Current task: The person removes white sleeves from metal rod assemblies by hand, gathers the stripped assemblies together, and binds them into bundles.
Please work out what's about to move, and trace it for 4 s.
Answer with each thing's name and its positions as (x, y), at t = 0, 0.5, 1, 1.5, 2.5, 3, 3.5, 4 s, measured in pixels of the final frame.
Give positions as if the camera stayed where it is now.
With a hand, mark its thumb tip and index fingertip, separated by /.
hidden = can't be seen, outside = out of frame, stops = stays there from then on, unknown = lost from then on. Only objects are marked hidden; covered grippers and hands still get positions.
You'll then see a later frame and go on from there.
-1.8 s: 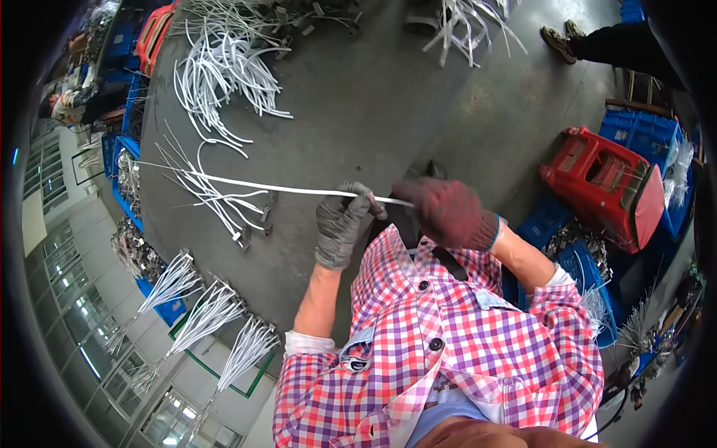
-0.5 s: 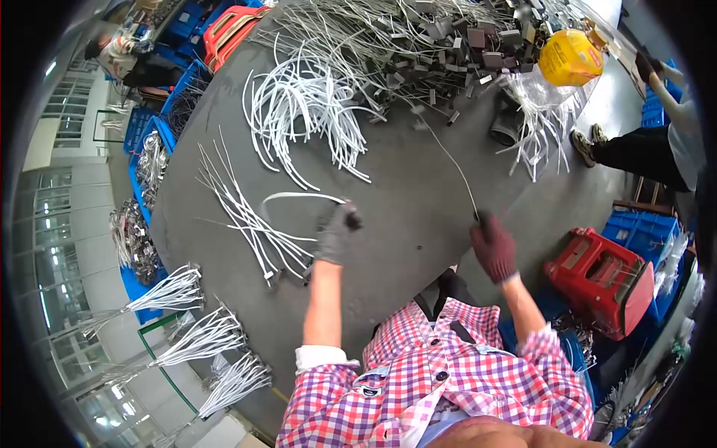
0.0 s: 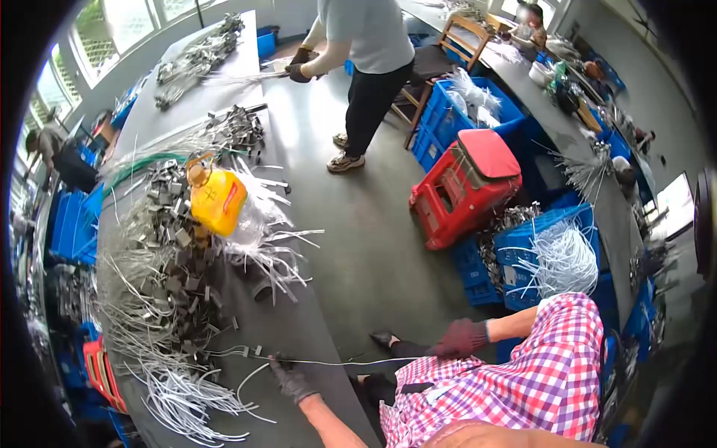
thin metal rod with end block: (345, 363) (360, 352) (343, 370) (293, 424) outside hidden hidden hidden
white sleeve: (241, 388) (232, 389) (286, 385) (269, 431) outside hidden hidden hidden
thin metal rod with end block: hidden hidden hidden hidden hidden (208, 350) (293, 373) (320, 409)
white sleeve: hidden hidden hidden hidden hidden hidden (257, 400) outside
left hand: (274, 359)/(274, 352) (253, 371)/(250, 363) (347, 376)/(342, 367) (317, 411)/(320, 409) (308, 440)/(315, 434) (256, 408)/(249, 410) (301, 387)/(300, 382) (242, 441)/(239, 438)
right hand: (448, 357)/(434, 354) (471, 343)/(466, 339) (438, 352)/(429, 348) (377, 395)/(362, 394) (313, 425)/(295, 419) (229, 340)/(225, 337) (388, 372)/(382, 368) (443, 343)/(432, 342)

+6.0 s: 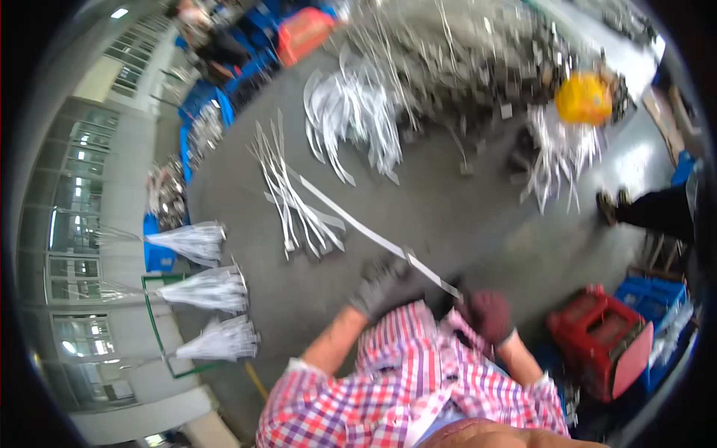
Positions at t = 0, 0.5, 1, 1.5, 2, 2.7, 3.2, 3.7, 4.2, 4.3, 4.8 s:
thin metal rod with end block: (367, 232) (313, 209) hidden hidden hidden hidden hidden hidden hidden hidden hidden
white sleeve: (372, 235) (320, 214) hidden hidden hidden hidden hidden hidden hidden hidden hidden
thin metal rod with end block: hidden hidden (459, 161) (449, 241) (436, 254) (425, 226) (388, 220) (342, 214) (284, 199) hidden hidden
white sleeve: hidden hidden (333, 143) (410, 180) (334, 155) (421, 214) (388, 218) (355, 222) (293, 206) hidden hidden
left hand: (404, 259)/(412, 256) (346, 235)/(344, 230) (350, 177)/(346, 178) (452, 221)/(454, 223) (361, 183)/(363, 182) (464, 283)/(464, 284) (424, 246)/(424, 250) (414, 260)/(414, 260) (323, 210)/(314, 204) (335, 191)/(325, 182) (378, 200)/(382, 198)
right hand: (457, 309)/(465, 287) (439, 220)/(449, 190) (472, 230)/(479, 216) (479, 337)/(482, 330) (495, 352)/(497, 346) (489, 325)/(490, 313) (473, 304)/(477, 300) (429, 287)/(437, 270) (461, 161)/(468, 147) (465, 156)/(470, 147) (468, 223)/(466, 203)

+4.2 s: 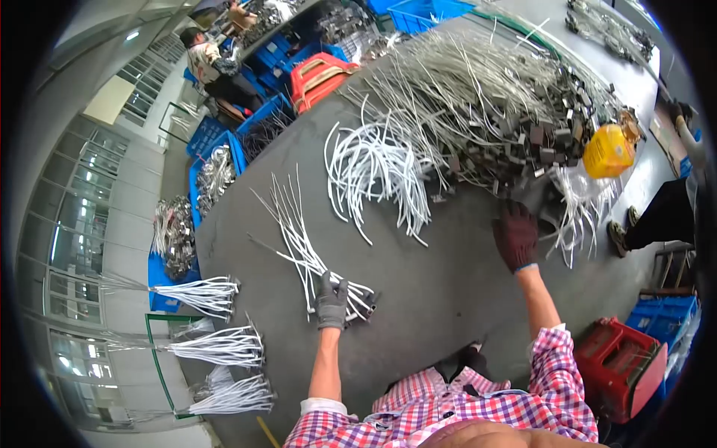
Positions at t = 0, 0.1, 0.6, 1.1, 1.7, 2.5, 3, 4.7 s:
thin metal rod with end block: hidden hidden (472, 218) (483, 311) (473, 321) (406, 289) hidden hidden
white sleeve: hidden hidden (386, 222) (400, 234) (414, 245) (402, 286) hidden hidden
left hand: (351, 278)/(340, 270) (362, 256)/(351, 246) (410, 268)/(413, 265) (447, 250)/(448, 247) (444, 284)/(445, 286) (454, 338)/(456, 332) (401, 232)/(395, 228) (492, 357)/(492, 356)
right hand: (495, 226)/(502, 211) (497, 219)/(502, 209) (501, 289)/(500, 269) (527, 401)/(528, 388) (524, 393)/(523, 382) (458, 336)/(470, 303) (473, 199)/(476, 191) (529, 424)/(529, 417)

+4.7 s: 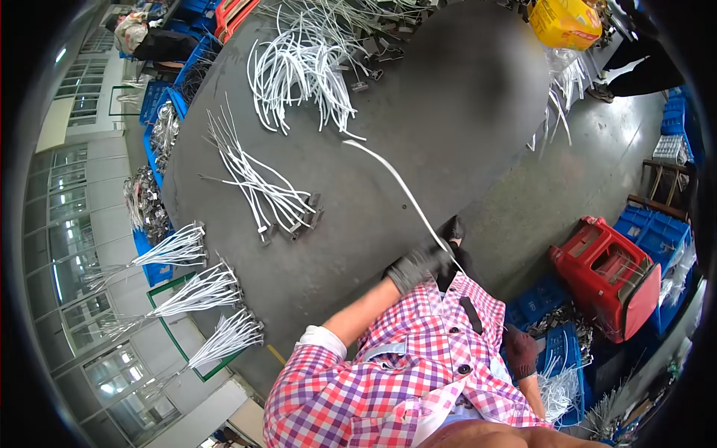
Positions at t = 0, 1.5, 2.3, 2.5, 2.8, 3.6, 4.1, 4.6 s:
thin metal rod with end block: (450, 258) (274, 150) stops
white sleeve: (403, 186) (282, 156) stops
thin metal rod with end block: hidden (356, 43) (418, 176) (432, 191) (438, 188) (396, 178) (353, 166) (252, 167)
white sleeve: hidden hidden (331, 121) (288, 124) (282, 115) (363, 147) (368, 177) (261, 175)
left hand: (448, 256)/(449, 255) (326, 125)/(319, 117) (389, 139)/(392, 136) (346, 115)/(349, 113) (336, 103)/(339, 102) (422, 199)/(427, 201) (409, 221)/(412, 221) (283, 197)/(267, 188)
right hand: (507, 335)/(507, 327) (376, 95)/(381, 86) (483, 295)/(479, 278) (495, 309)/(495, 292) (498, 312)/(501, 292) (476, 291)/(475, 270) (448, 259)/(451, 228) (364, 123)/(365, 93)

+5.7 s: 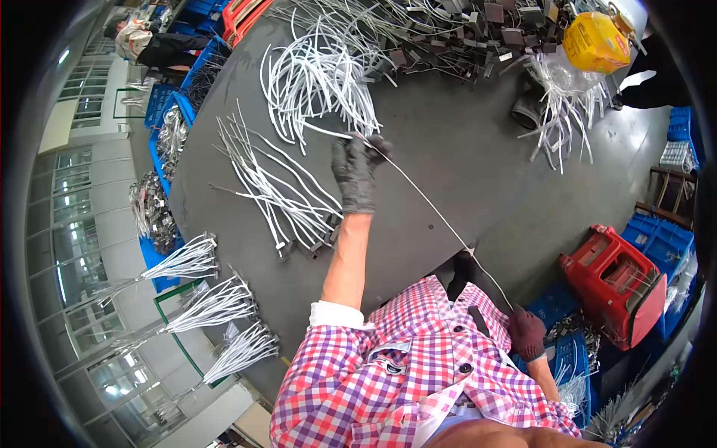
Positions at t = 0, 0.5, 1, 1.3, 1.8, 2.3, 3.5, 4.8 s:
thin metal rod with end block: (443, 220) (453, 242) (458, 216) (443, 235) (447, 254) (435, 201) hidden hidden
white sleeve: (314, 127) (331, 131) (327, 156) (319, 149) (336, 167) (436, 199) hidden hidden
thin metal rod with end block: hidden hidden hidden hidden hidden hidden (425, 75) (463, 248)
white sleeve: hidden hidden hidden hidden hidden hidden (363, 113) (378, 145)
left hand: (358, 136)/(359, 136) (371, 154)/(373, 155) (435, 212)/(443, 203) (439, 222)/(441, 214) (360, 178)/(365, 178) (483, 265)/(484, 262) (382, 162)/(375, 155) (418, 180)/(421, 180)
right hand: (513, 320)/(515, 307) (519, 325)/(520, 314) (522, 307)/(524, 294) (518, 316)/(518, 302) (528, 328)/(530, 314) (507, 309)/(508, 292) (478, 115)/(481, 110) (525, 351)/(525, 341)

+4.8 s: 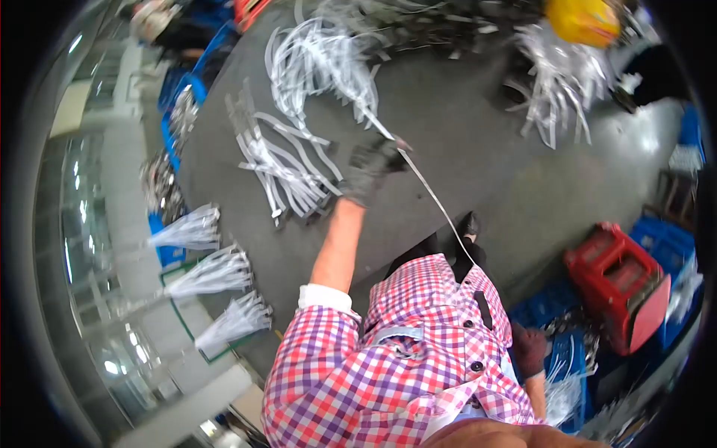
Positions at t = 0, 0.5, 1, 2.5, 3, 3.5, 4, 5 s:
thin metal rod with end block: (443, 211) (456, 234) (365, 197) (273, 119) (273, 119) hidden hidden hidden
white sleeve: (364, 112) (406, 161) (357, 188) (286, 127) (286, 127) hidden hidden hidden
thin metal rod with end block: hidden hidden hidden (380, 69) (428, 145) (439, 189) (412, 191) (370, 166)
white sleeve: hidden hidden hidden hidden hidden hidden (287, 93) (379, 174)
left hand: (398, 142)/(402, 143) (458, 245)/(466, 244) (390, 215)/(396, 219) (341, 126)/(354, 123) (403, 99)/(413, 104) (343, 104)/(347, 108) (310, 114)/(315, 112) (446, 238)/(451, 237)
right hand: (515, 336)/(515, 325) (513, 312)/(511, 301) (469, 282)/(464, 270) (431, 130)/(423, 117) (475, 269)/(477, 268) (502, 297)/(504, 284) (507, 309)/(509, 298) (472, 270)/(477, 242)

